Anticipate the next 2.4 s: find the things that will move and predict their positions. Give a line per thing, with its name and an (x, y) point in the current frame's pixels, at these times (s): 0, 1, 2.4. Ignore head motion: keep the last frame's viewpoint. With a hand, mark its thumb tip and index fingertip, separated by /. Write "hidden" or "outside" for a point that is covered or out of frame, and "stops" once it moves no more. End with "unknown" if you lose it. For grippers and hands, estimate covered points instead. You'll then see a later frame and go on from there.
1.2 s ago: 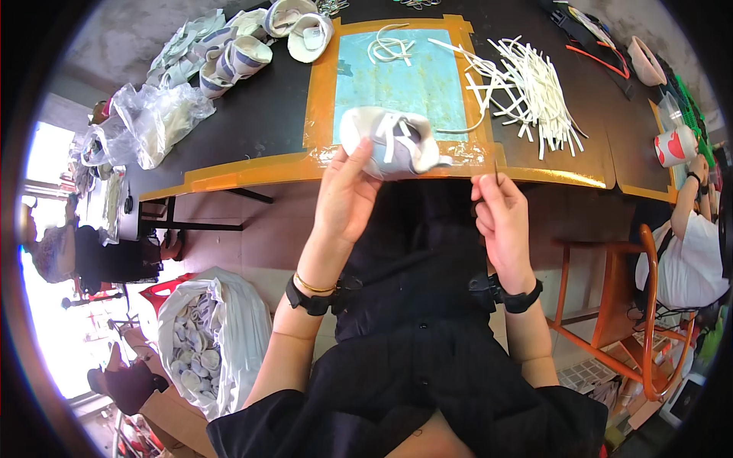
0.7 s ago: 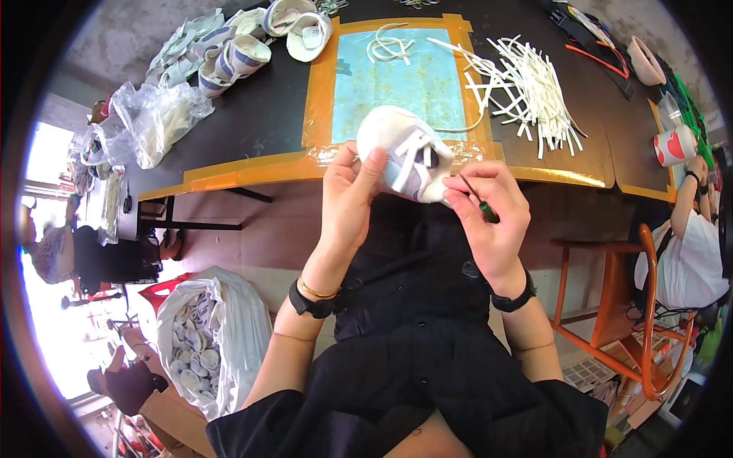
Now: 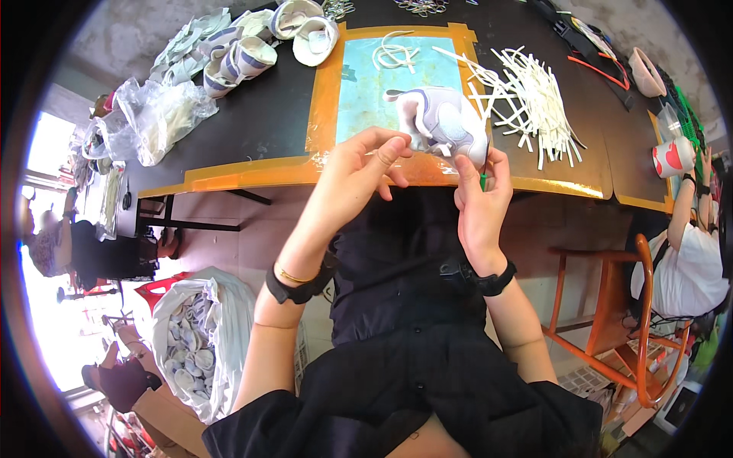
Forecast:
small white and lavender shoe: (442, 123) (441, 129) (410, 104)
green-handled awl: (483, 180) (463, 162) (445, 133)
left hand: (398, 135)/(406, 140) (421, 138)/(431, 141) (407, 125)/(413, 122)
right hand: (460, 158)/(471, 149) (436, 153)/(440, 141) (420, 124)/(422, 128)

